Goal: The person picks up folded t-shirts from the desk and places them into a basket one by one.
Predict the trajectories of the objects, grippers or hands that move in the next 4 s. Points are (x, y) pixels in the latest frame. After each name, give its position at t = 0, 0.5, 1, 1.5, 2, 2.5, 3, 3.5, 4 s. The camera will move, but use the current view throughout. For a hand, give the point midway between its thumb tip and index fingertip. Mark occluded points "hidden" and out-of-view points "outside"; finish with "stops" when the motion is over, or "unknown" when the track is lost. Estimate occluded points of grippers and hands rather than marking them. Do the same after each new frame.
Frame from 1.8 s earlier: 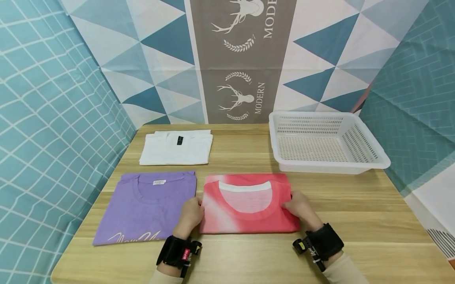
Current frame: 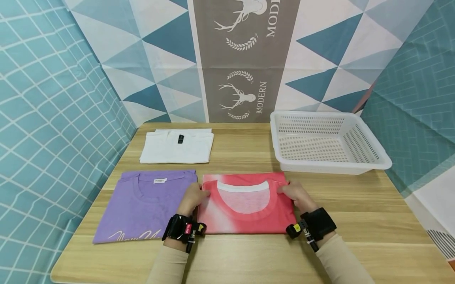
folded pink and white t-shirt: (247, 204) (247, 204) (246, 203) (247, 203) (248, 203) (254, 199) (261, 191) (269, 186) (280, 179)
left hand: (201, 196) (202, 195) (202, 194) (203, 194) (204, 196) (210, 192) (217, 182) (226, 173) (236, 167)
right hand: (277, 192) (278, 191) (278, 192) (281, 193) (285, 195) (291, 193) (297, 186) (306, 182) (321, 174)

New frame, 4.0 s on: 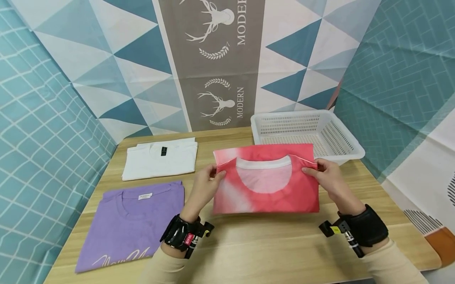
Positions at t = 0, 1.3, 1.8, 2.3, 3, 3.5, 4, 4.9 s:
folded pink and white t-shirt: (265, 179) (290, 169) (297, 161) (302, 153) (306, 144) (309, 134) (313, 126) (314, 120)
left hand: (220, 172) (245, 163) (252, 155) (257, 146) (261, 139) (264, 130) (269, 120) (271, 117)
right hand: (303, 170) (325, 156) (334, 144) (339, 136) (342, 126) (346, 115) (352, 106) (352, 104)

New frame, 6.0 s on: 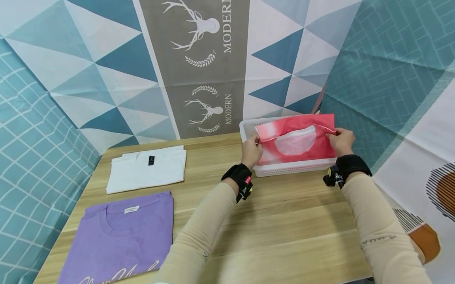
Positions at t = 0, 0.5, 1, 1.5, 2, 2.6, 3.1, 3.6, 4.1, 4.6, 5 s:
folded pink and white t-shirt: (296, 140) (295, 142) (295, 143) (293, 145) (291, 145) (286, 149) stops
left hand: (258, 143) (259, 148) (261, 149) (262, 148) (263, 148) (261, 146) (262, 146) (263, 148) (263, 149) (260, 154) (255, 158)
right hand: (329, 130) (328, 135) (326, 138) (320, 141) (317, 143) (318, 142) (319, 141) (322, 142) (320, 142) (303, 146) (291, 149)

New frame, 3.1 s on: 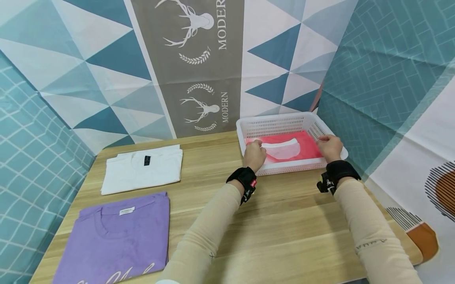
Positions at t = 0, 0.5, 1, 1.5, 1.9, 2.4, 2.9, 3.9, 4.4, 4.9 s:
left hand: (259, 145) (260, 147) (260, 148) (257, 153) (251, 158) (242, 163) (229, 175) (189, 197) (152, 205) (128, 216)
right hand: (317, 140) (320, 140) (318, 140) (300, 145) (289, 149) (272, 158) (252, 170) (214, 195) (189, 209) (177, 216)

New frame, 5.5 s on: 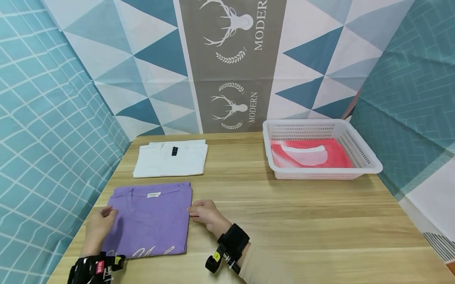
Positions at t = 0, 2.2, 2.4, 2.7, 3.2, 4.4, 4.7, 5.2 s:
folded purple t-shirt: (144, 221) (157, 224) (162, 225) (169, 225) (170, 225) (207, 221) (218, 219) (219, 218)
right hand: (185, 210) (194, 229) (200, 228) (208, 228) (204, 228) (245, 225) (257, 224) (256, 222)

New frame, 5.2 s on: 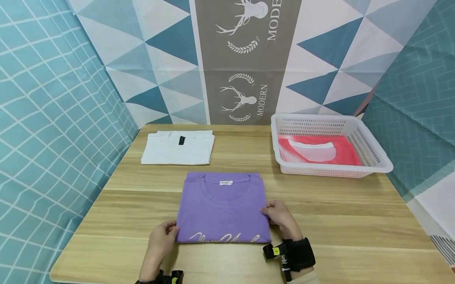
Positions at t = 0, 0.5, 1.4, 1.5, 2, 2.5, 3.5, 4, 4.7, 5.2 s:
folded purple t-shirt: (223, 207) (238, 210) (242, 212) (242, 212) (242, 212) (242, 212) (244, 211) (247, 211) (253, 204) (263, 197)
left hand: (171, 228) (187, 230) (198, 207) (199, 203) (203, 198) (202, 195) (201, 198) (202, 200) (207, 195) (216, 188)
right hand: (259, 214) (276, 217) (275, 205) (274, 204) (270, 201) (271, 198) (277, 199) (282, 200) (290, 199) (304, 195)

